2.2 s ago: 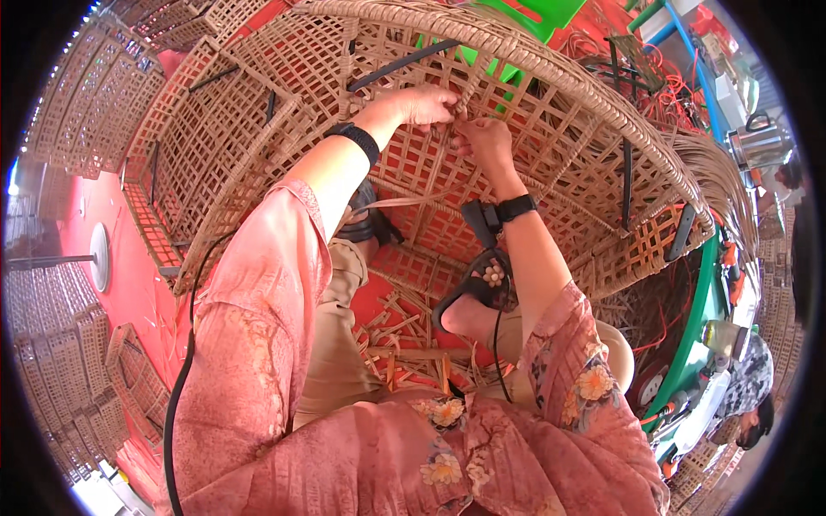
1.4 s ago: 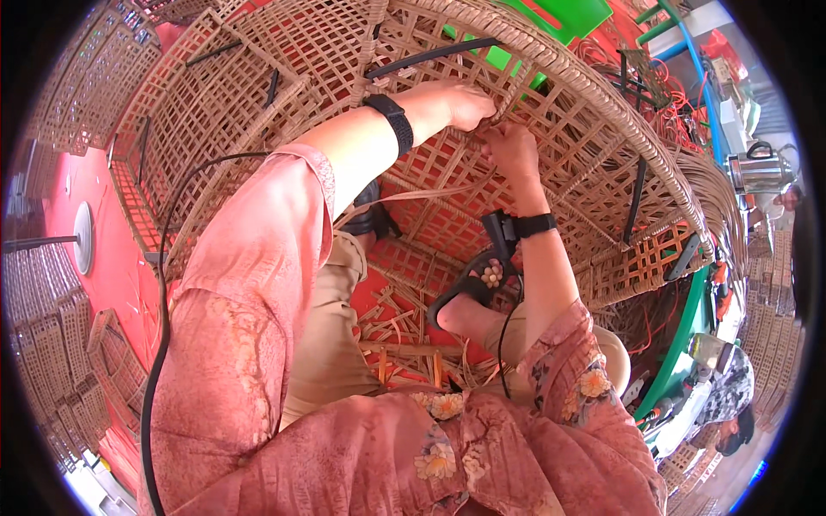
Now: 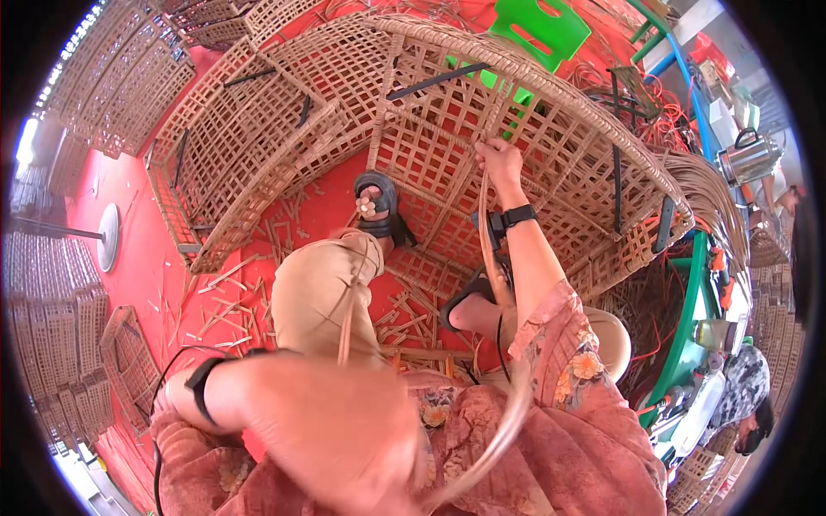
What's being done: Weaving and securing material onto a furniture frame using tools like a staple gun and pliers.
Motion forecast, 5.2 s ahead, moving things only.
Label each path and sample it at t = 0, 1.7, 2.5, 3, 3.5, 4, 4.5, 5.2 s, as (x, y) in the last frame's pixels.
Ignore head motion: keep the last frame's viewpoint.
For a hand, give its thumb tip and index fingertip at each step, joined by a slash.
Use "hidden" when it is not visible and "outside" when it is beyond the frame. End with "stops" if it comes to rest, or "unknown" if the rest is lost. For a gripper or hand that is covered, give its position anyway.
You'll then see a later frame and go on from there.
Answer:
long tan weaving strip: (514, 413) (426, 214) (316, 369) (445, 200) (427, 258) (428, 266) (423, 263) (428, 267)
left hand: (415, 498)/(376, 468) (459, 136)/(467, 136) (217, 511)/(207, 499) (445, 122)/(452, 115) (475, 154)/(472, 152) (457, 150)/(469, 146) (462, 153)/(461, 154) (462, 152)/(458, 155)
right hand: (479, 144)/(484, 143) (486, 149)/(488, 149) (463, 162)/(464, 164) (469, 174)/(470, 172) (492, 160)/(495, 166) (490, 149)/(497, 157) (484, 149)/(496, 131) (474, 156)/(484, 146)

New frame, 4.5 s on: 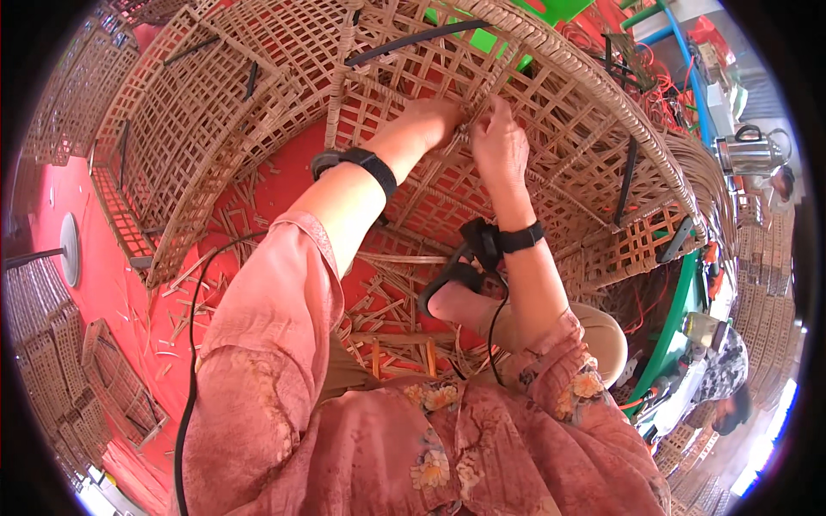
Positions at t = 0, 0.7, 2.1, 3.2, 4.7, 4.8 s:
long tan weaving strip: (403, 258) (409, 260) (348, 172) (432, 222) (371, 242) (371, 242)
left hand: (448, 125)/(446, 125) (447, 125)/(442, 126) (440, 143)/(443, 138) (435, 172)/(426, 188) (291, 311)/(288, 293) (290, 311)/(287, 293)
right hand: (477, 124)/(493, 102) (463, 130)/(475, 119) (454, 128)/(458, 124) (419, 259)/(422, 245) unknown

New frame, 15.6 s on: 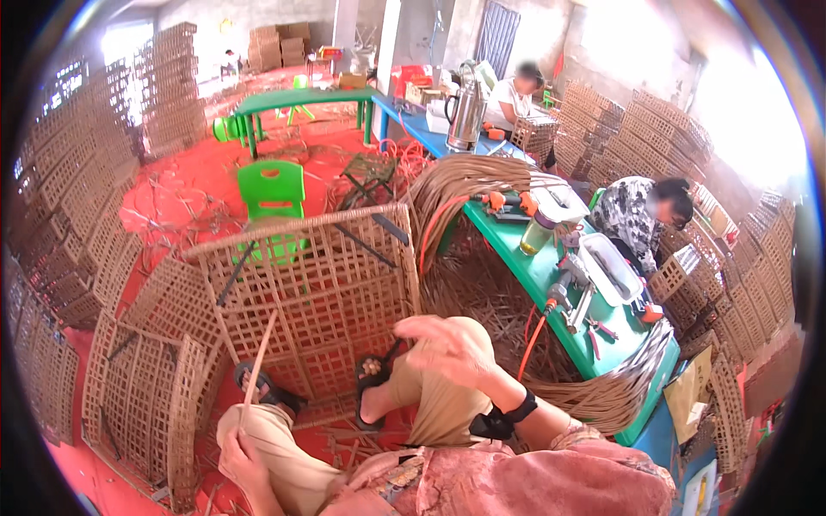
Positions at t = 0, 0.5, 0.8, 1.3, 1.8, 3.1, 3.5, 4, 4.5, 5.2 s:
long tan weaving strip: (256, 369) (256, 373) (258, 371) (258, 373) (257, 372) (249, 391) (248, 391) (253, 385) (254, 377) (256, 373)
right hand: (417, 367)/(407, 340) outside outside outside outside unknown

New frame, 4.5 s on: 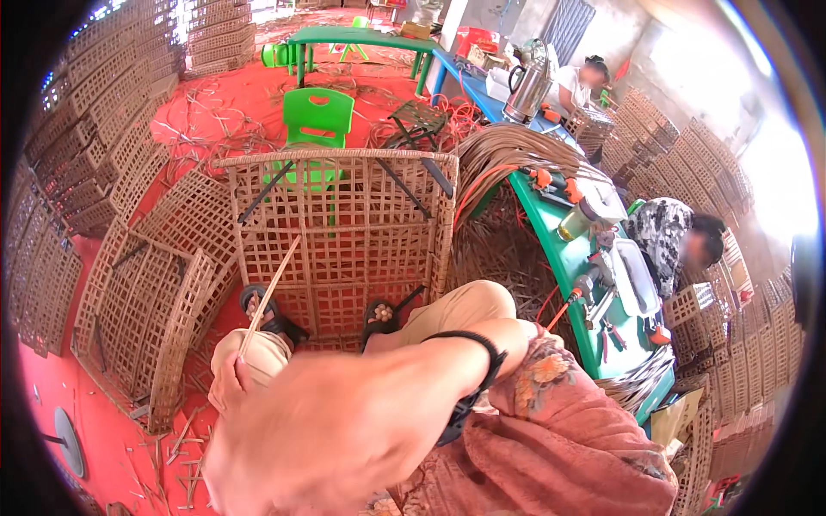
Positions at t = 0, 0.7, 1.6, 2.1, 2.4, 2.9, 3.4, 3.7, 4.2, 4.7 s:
long tan weaving strip: (265, 301) (268, 296) (249, 304) (278, 289) (251, 308) (260, 312) stops
right hand: outside (367, 254)/(358, 231) (469, 218)/(467, 182) (499, 212)/(476, 120) (586, 276)/(539, 144) unknown

